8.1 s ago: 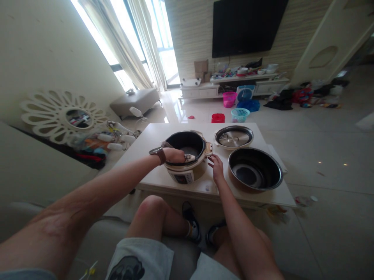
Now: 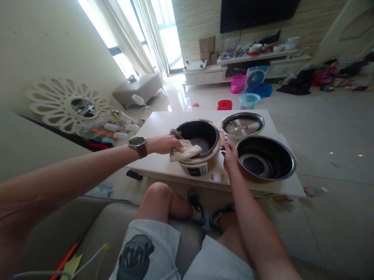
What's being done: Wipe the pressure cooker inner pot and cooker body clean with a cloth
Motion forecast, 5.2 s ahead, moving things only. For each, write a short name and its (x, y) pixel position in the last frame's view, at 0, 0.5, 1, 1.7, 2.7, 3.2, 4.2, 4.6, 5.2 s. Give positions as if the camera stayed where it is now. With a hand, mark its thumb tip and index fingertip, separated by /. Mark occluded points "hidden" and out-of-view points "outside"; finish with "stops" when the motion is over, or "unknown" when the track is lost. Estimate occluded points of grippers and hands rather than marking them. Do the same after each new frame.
beige and brown patterned cloth: hidden (205, 148) (190, 124) (204, 143) (193, 147) (201, 136) (226, 102) (190, 133) (207, 125)
gold pressure cooker body: (196, 148) (194, 148) (195, 147) (194, 146) (194, 147) (190, 158) (200, 148) stops
right hand: (224, 141)/(223, 148) (224, 141)/(223, 147) (224, 141)/(224, 147) (224, 140)/(224, 147) (223, 141)/(224, 147) (253, 147)/(238, 143) (219, 111)/(227, 105) (194, 143)/(192, 143) (212, 139)/(212, 143)

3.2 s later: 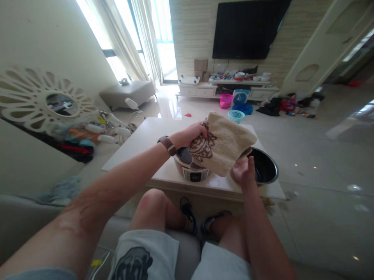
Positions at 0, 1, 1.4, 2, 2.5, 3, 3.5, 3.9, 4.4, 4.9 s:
beige and brown patterned cloth: (204, 144) (229, 117) (190, 141) (207, 134) (188, 147) (185, 141) (202, 137) (198, 141) (188, 146) (207, 152)
gold pressure cooker body: (193, 163) (199, 155) stops
right hand: (250, 154)/(236, 151) (223, 123)/(229, 119) (194, 150)/(191, 150) (212, 146)/(211, 150) (189, 154)/(189, 153) (184, 150)/(184, 149) (207, 144)/(205, 150) (199, 146)/(198, 148) (186, 151)/(186, 150) (214, 154)/(211, 156)

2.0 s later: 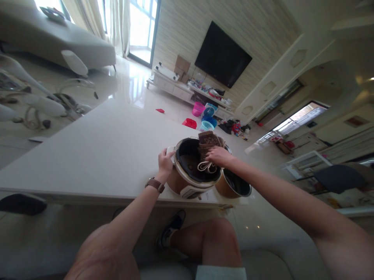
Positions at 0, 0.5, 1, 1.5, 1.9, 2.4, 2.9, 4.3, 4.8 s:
beige and brown patterned cloth: (209, 148) (192, 160) (188, 152) (202, 149) (196, 152) (192, 159) (207, 167) hidden (191, 153)
right hand: (213, 162)/(210, 165) (194, 169)/(191, 167) (186, 163)/(185, 161) (206, 158)/(204, 163) (197, 158)/(195, 160) (190, 165)/(188, 162) (214, 170)/(211, 171) unknown

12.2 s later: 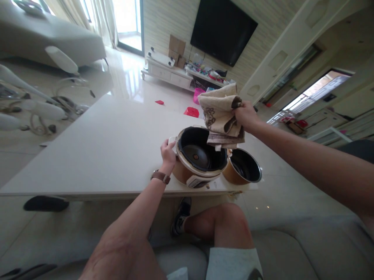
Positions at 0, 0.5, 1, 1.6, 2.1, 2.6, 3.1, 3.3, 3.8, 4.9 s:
beige and brown patterned cloth: (222, 117) (184, 133) (215, 154) (194, 151) (194, 148) (207, 142) (199, 135) (192, 148) (192, 153) (201, 136)
right hand: (230, 106)/(224, 105) (191, 140)/(179, 131) (221, 151)/(217, 152) (200, 152)/(192, 145) (197, 151)/(193, 153) (214, 151)/(212, 153) (207, 136)/(203, 137) (201, 147)/(194, 145) (200, 161)/(196, 160) (207, 146)/(205, 147)

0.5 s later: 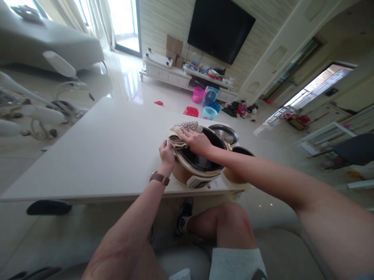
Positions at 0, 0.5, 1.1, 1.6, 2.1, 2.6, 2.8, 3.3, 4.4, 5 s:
beige and brown patterned cloth: (183, 134) (214, 154) (194, 151) (193, 148) (206, 142) (198, 135) (192, 148) (191, 153) (200, 136) (195, 145)
right hand: (189, 140)/(177, 132) (220, 150)/(216, 151) (200, 152)/(191, 145) (196, 151)/(192, 153) (214, 151)/(212, 153) (206, 135)/(202, 137) (201, 147)/(193, 145) (199, 161)/(195, 161) (206, 145)/(204, 147) (191, 146)/(186, 143)

